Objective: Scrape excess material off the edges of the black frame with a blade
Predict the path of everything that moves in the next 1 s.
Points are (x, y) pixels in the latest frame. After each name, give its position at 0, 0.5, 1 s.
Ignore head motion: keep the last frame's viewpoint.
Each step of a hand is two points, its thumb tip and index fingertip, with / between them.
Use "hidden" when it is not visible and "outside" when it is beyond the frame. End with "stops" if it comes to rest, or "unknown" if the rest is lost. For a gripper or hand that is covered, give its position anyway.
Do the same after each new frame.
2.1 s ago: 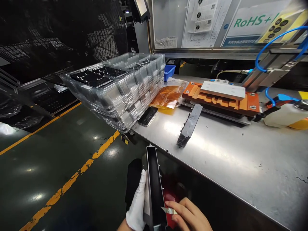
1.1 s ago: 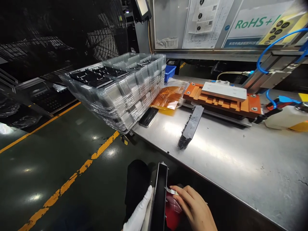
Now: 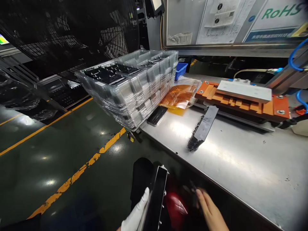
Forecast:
black plastic frame with window panel: (154, 201) (161, 195) (163, 197)
metal scraping blade: (194, 189) (175, 184) (172, 206)
left hand: (150, 188)/(161, 201) (156, 179)/(167, 197) (156, 180)/(166, 188)
right hand: (200, 191)/(194, 191) (179, 193)/(174, 194) (180, 200)/(178, 206)

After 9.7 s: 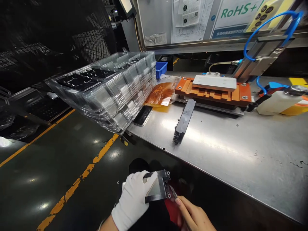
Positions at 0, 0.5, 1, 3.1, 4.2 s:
metal scraping blade: hidden (172, 199) (182, 194) (177, 199) (174, 200)
left hand: (142, 192)/(156, 173) (144, 188)/(160, 175) (144, 194)/(162, 176) (142, 197)/(162, 180) (142, 193)/(160, 177)

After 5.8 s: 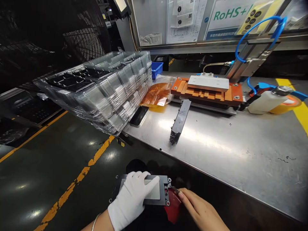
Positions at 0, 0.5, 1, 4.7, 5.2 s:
black plastic frame with window panel: (142, 190) (138, 184) (146, 189) hidden (126, 186)
metal scraping blade: (176, 191) (175, 194) (174, 199) (168, 195) (168, 189)
left hand: (140, 196)/(158, 178) (119, 187)/(136, 179) (149, 198)/(155, 210) unknown

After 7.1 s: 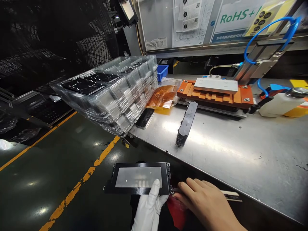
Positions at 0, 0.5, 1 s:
black plastic frame with window panel: (139, 178) (146, 177) (149, 176)
metal scraping blade: (177, 191) (179, 197) (181, 197)
right hand: (177, 192)/(183, 193) (177, 200)/(188, 200) (177, 206)/(187, 199)

